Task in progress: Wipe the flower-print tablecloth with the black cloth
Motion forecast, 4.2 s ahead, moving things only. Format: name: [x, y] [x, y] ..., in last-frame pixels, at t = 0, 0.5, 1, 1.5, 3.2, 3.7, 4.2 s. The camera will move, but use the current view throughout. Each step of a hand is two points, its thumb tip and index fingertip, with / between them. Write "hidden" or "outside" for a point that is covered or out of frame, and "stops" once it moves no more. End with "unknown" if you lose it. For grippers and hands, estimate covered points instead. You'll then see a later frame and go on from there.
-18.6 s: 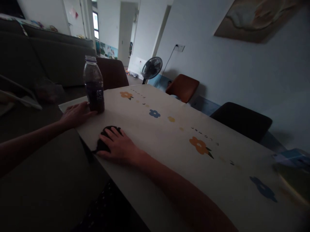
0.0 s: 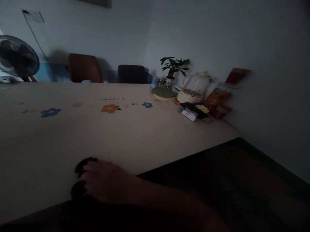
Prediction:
black cloth: [83, 177] [151, 139] [151, 127] [159, 130] hidden hidden [73, 125]
right hand: [83, 187]/[82, 182] [155, 122]/[143, 125] [154, 112]/[156, 118] [178, 129]/[174, 129] stops

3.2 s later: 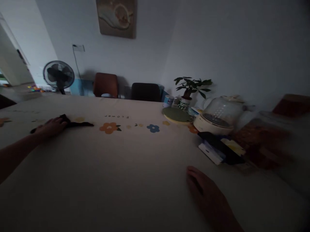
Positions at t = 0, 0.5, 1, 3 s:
black cloth: hidden hidden [63, 142] outside

